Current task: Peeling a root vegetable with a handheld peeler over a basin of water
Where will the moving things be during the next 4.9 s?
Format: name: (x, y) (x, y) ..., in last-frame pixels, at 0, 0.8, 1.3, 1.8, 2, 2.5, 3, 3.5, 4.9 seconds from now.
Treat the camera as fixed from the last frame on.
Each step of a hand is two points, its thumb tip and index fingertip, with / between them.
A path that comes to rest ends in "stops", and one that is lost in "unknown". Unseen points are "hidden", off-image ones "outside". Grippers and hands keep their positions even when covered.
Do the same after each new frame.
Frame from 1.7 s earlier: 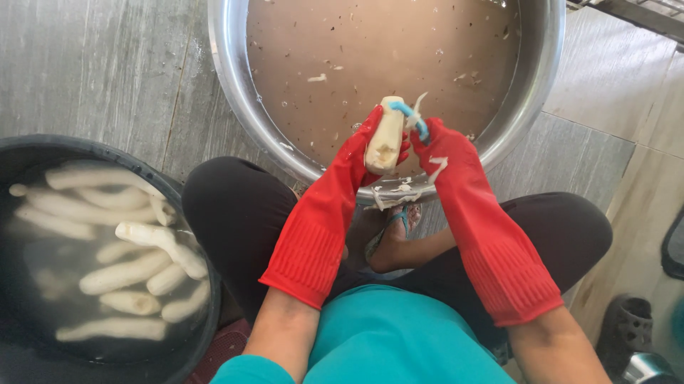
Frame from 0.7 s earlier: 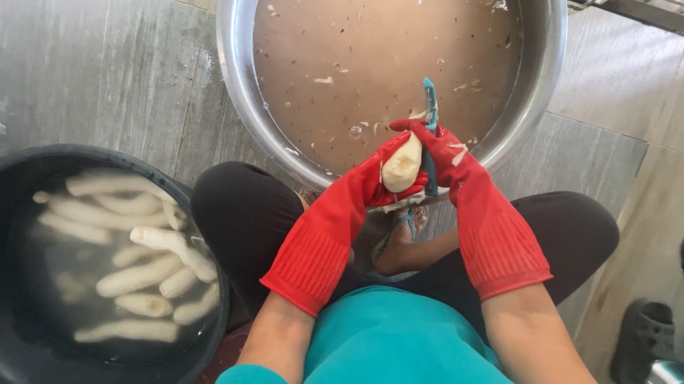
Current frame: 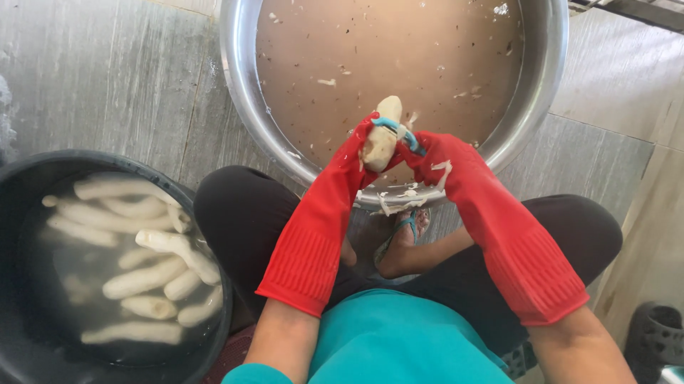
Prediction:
pale peeled root vegetable: (383, 135) (391, 141) (393, 141) (393, 145) (397, 145) (379, 122) (380, 125) (385, 124) (390, 134)
blue handheld peeler: (408, 138) (404, 153) (406, 148) (413, 136) (450, 111) (394, 153) (396, 143) (399, 143) (411, 139)
left hand: (371, 119)/(390, 118) (375, 118)/(396, 134) (374, 120)/(398, 139) (378, 123)/(403, 143) (381, 122)/(411, 142) (364, 113)/(384, 114) (364, 111)/(378, 114) (368, 113)/(382, 114) (374, 114)/(391, 124)
right hand: (403, 153)/(408, 160) (406, 177)/(412, 169) (408, 169)/(419, 161) (420, 146)/(428, 155) (432, 133)/(437, 144) (404, 175)/(404, 169) (398, 159)/(396, 166) (400, 169)/(407, 178) (412, 156)/(418, 163)

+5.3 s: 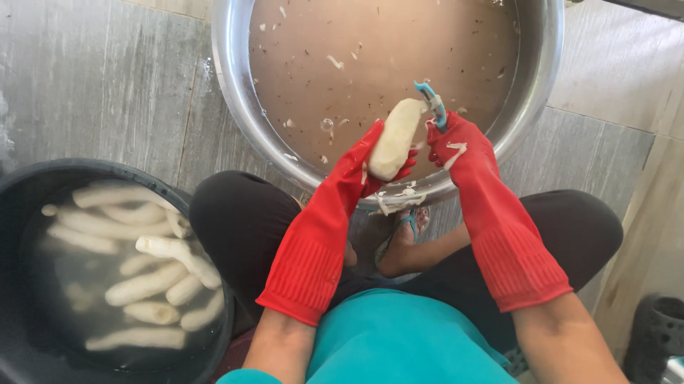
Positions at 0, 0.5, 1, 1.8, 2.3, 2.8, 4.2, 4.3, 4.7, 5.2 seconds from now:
pale peeled root vegetable: (395, 139) (391, 127) (392, 138) (374, 124) (370, 127) (372, 122) (382, 127) (383, 128) (385, 136) (360, 132)
blue handheld peeler: (437, 110) (411, 128) (411, 135) (416, 135) (402, 139) (393, 147) (400, 148) (399, 151) (418, 128) (429, 114)
left hand: (375, 116)/(402, 132) (373, 114)/(384, 112) (374, 122)/(392, 124) (357, 113)/(376, 115) (360, 116)/(367, 113) (348, 116)/(357, 110) (363, 115)/(387, 115) (358, 117)/(384, 116) (366, 118)/(395, 130) (368, 130)/(351, 125)
right hand: (424, 125)/(428, 135) (406, 155)/(414, 158) (407, 158)/(418, 155) (405, 158)/(414, 156) (397, 156)/(407, 158) (394, 154)/(407, 155) (396, 162)/(404, 163) (397, 159)/(406, 162) (412, 145)/(419, 152) (422, 132)/(426, 140)

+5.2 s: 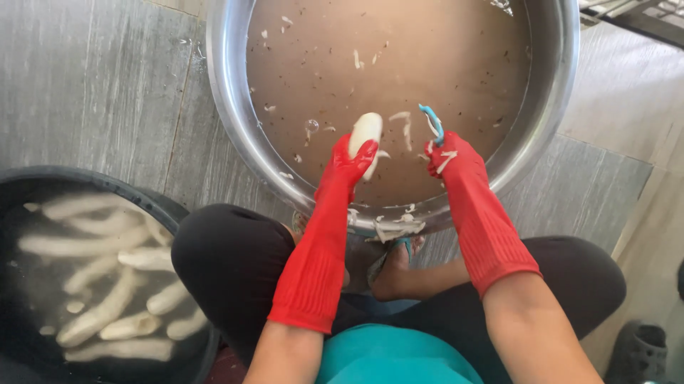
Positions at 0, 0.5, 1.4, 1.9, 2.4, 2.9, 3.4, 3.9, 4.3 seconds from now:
pale peeled root vegetable: (366, 143) (362, 154) (384, 151) (393, 154) (386, 149) (356, 163) (399, 172) (380, 136) (375, 133)
blue handheld peeler: (436, 129) (432, 130) (416, 150) (434, 133) (441, 127) (423, 131) (425, 112) (428, 138) (395, 160)
left hand: (374, 142)/(357, 134) (375, 163)/(354, 156) (376, 137)/(377, 143) (378, 144)/(386, 141) (381, 140)/(371, 135) (368, 164)/(346, 162) (397, 149)/(410, 165) (360, 104)/(387, 120) (349, 126)/(390, 115)
right hand: (427, 146)/(431, 155) (415, 149)/(417, 134) (403, 166)/(412, 171) (432, 154)/(430, 157) (430, 147)/(432, 155) (409, 146)/(410, 132) (407, 116)/(401, 128) (410, 157)/(417, 160) (399, 176)/(408, 179)

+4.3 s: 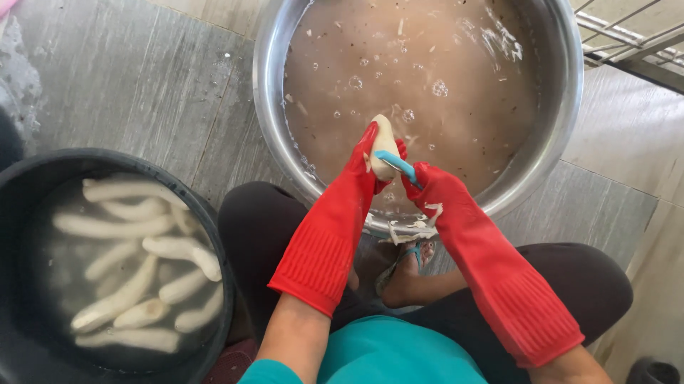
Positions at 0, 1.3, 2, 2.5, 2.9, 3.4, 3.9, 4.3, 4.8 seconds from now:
pale peeled root vegetable: (384, 148) (388, 159) (392, 162) (377, 157) (341, 170) (390, 154) (405, 172) (401, 164) (407, 163)
blue handheld peeler: (403, 167) (425, 161) (427, 165) (430, 157) (449, 174) (424, 171) (433, 132) (445, 141) (427, 152)
left hand: (360, 140)/(398, 133) (358, 146)/(375, 144) (364, 149)/(381, 148) (363, 146)/(370, 144) (356, 161)/(334, 162) (404, 141)/(379, 139) (415, 168)/(409, 146) (421, 170)/(400, 137) (421, 176)/(404, 141)
right hand: (406, 182)/(415, 185) (407, 168)/(407, 170) (410, 172)/(409, 164) (414, 166)/(414, 163) (426, 185)/(437, 184) (411, 156)/(408, 159) (404, 130)/(402, 138) (426, 153)/(429, 161) (424, 168)/(435, 172)

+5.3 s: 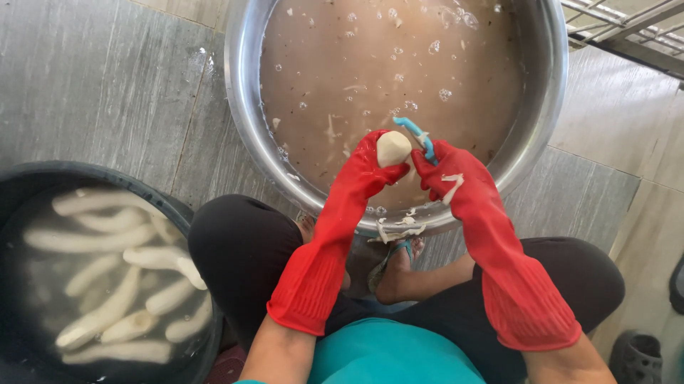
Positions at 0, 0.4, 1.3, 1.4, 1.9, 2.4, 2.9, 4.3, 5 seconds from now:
pale peeled root vegetable: (393, 150) (395, 153) (346, 172) (349, 170) (367, 161) (378, 163) (386, 162) (384, 167) (393, 163)
blue handheld peeler: (422, 142) (414, 144) (452, 158) (423, 159) (420, 151) (428, 151) (437, 120) (412, 154) (408, 165)
left hand: (415, 163)/(396, 132) (409, 158)/(401, 142) (361, 181)/(341, 163) (359, 186)/(341, 168) (354, 120)/(345, 131) (350, 117)/(355, 119) (382, 144)/(392, 160) (375, 145)/(392, 166) (401, 177)/(388, 147)
right hand: (410, 152)/(423, 169) (414, 165)/(422, 169) (433, 172)/(442, 169) (412, 176)/(417, 171) (401, 146)/(400, 143) (400, 143)/(397, 142) (412, 135)/(418, 132) (418, 168)/(419, 164) (415, 180)/(420, 178)

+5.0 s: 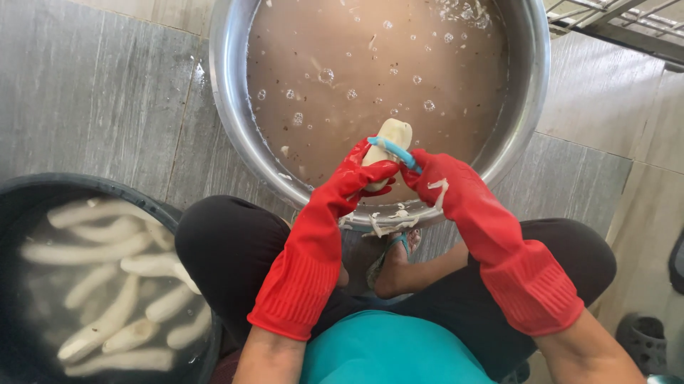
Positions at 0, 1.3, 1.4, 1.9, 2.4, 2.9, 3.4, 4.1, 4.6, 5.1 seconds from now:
pale peeled root vegetable: (386, 153) (383, 151) (385, 149) (380, 145) (398, 155) (395, 143) (386, 136) (396, 142) (394, 139) (382, 139)
blue handheld peeler: (402, 155) (411, 135) (413, 131) (395, 157) (432, 124) (434, 104) (396, 158) (393, 162) (402, 153) (430, 124)
left hand: (394, 166)/(381, 138) (399, 170)/(377, 137) (402, 170)/(379, 136) (393, 161)/(372, 130) (402, 188)/(393, 132) (406, 168)/(387, 135) (396, 167)/(387, 141) (399, 165)/(388, 139) (402, 167)/(384, 139) (390, 158)/(371, 138)
right hand: (409, 169)/(415, 167) (410, 160)/(418, 164) (412, 158)/(419, 164) (405, 177)/(405, 179) (418, 121)/(404, 126) (419, 114)/(417, 114) (411, 185)/(407, 185) (406, 187)/(403, 192) (411, 175)/(411, 176) (421, 137)/(422, 138)

